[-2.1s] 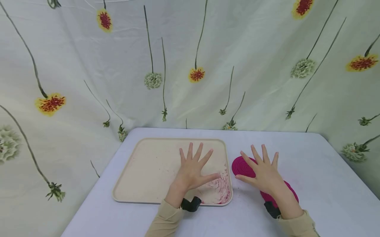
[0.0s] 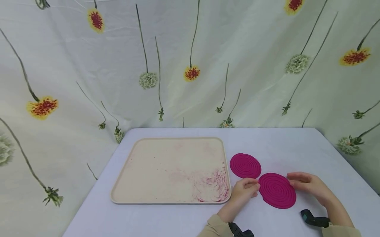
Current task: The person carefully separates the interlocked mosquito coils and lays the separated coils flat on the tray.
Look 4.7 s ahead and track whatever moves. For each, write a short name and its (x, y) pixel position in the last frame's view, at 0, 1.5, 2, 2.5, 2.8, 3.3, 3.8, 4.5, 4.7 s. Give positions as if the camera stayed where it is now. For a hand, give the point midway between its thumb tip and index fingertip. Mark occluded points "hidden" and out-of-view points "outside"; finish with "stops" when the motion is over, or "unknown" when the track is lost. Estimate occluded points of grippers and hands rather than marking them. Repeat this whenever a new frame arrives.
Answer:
magenta spiral mosquito coil: (277, 190) (253, 172) (226, 158) (220, 156) (217, 158) (220, 156) (221, 153) stops
magenta spiral mosquito coil: (277, 190) (253, 172) (226, 158) (220, 156) (217, 158) (220, 156) (222, 153) stops
left hand: (251, 183) (229, 165) (204, 152) (201, 151) (206, 155) (210, 153) (212, 152) stops
right hand: (279, 177) (262, 164) (235, 151) (229, 151) (223, 152) (219, 154) (217, 151) stops

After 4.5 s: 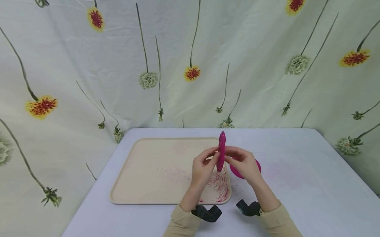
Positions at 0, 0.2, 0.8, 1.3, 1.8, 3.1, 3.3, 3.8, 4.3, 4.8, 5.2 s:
magenta spiral mosquito coil: (221, 152) (221, 152) (221, 153) (220, 151) (221, 151) (222, 157) (222, 157) (224, 158) (223, 159) (221, 161) (219, 162)
magenta spiral mosquito coil: (222, 152) (222, 152) (224, 153) (223, 151) (223, 151) (223, 157) (223, 157) (225, 158) (226, 158) (226, 160) (228, 161)

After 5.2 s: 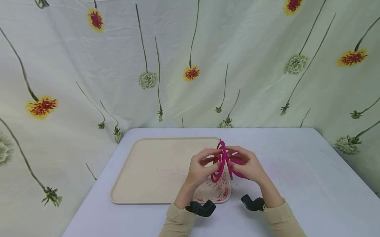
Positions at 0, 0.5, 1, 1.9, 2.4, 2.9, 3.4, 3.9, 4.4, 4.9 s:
magenta spiral mosquito coil: (218, 161) (218, 164) (218, 164) (214, 164) (207, 158) (207, 158) (209, 169) (209, 157) (211, 142) (212, 140)
magenta spiral mosquito coil: (227, 161) (228, 162) (228, 163) (232, 163) (232, 156) (232, 156) (235, 169) (233, 159) (236, 145) (238, 141)
left hand: (212, 157) (212, 159) (211, 155) (204, 153) (187, 145) (196, 153) (197, 162) (196, 151) (197, 143) (199, 145)
right hand: (219, 156) (218, 158) (217, 156) (221, 156) (225, 150) (226, 151) (227, 161) (228, 150) (234, 140) (237, 139)

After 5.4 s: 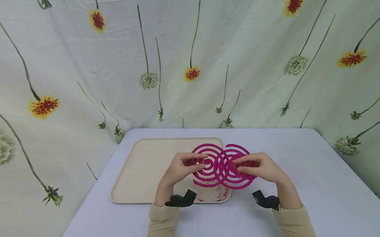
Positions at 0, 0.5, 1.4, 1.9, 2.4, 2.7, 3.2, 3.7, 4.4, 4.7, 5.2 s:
magenta spiral mosquito coil: (208, 165) (207, 149) (209, 141) (209, 157) (210, 149) (209, 143) (208, 134) (211, 148) (206, 139) (209, 135) (211, 137)
magenta spiral mosquito coil: (234, 167) (233, 152) (238, 142) (237, 156) (234, 150) (233, 145) (232, 138) (235, 156) (233, 146) (236, 140) (236, 145)
left hand: (198, 161) (196, 146) (198, 143) (198, 156) (200, 148) (199, 143) (204, 142) (198, 148) (195, 141) (200, 141) (201, 143)
right hand: (229, 164) (228, 151) (233, 143) (232, 156) (228, 150) (227, 146) (226, 144) (232, 152) (232, 144) (234, 141) (233, 146)

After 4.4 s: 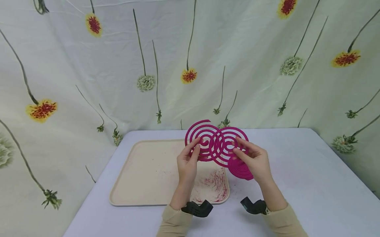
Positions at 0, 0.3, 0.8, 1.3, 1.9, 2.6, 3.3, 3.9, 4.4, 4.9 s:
magenta spiral mosquito coil: (204, 140) (206, 136) (208, 138) (211, 158) (207, 142) (214, 151) (207, 145) (206, 163) (205, 150) (208, 137)
magenta spiral mosquito coil: (230, 147) (233, 140) (233, 145) (236, 158) (235, 142) (233, 145) (233, 138) (231, 152) (232, 145) (239, 135)
left hand: (193, 142) (197, 142) (198, 144) (196, 153) (198, 146) (200, 150) (197, 147) (195, 154) (191, 146) (196, 145)
right hand: (229, 144) (230, 142) (230, 146) (234, 158) (231, 146) (230, 148) (229, 144) (229, 153) (229, 150) (233, 140)

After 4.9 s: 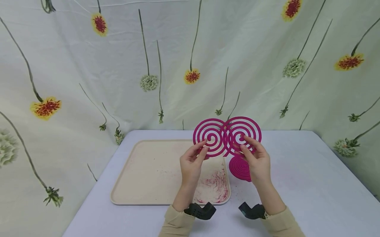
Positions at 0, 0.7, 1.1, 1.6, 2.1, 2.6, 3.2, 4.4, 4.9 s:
magenta spiral mosquito coil: (211, 138) (209, 146) (207, 160) (212, 154) (209, 143) (208, 145) (203, 144) (186, 142) (179, 142)
magenta spiral mosquito coil: (242, 136) (238, 142) (237, 155) (238, 150) (238, 140) (238, 139) (239, 139) (220, 149) (210, 147)
left hand: (198, 145) (197, 145) (197, 150) (199, 150) (194, 142) (193, 142) (186, 142) (169, 140) (161, 139)
right hand: (235, 141) (237, 143) (233, 151) (236, 146) (238, 140) (238, 139) (242, 140) (226, 148) (218, 147)

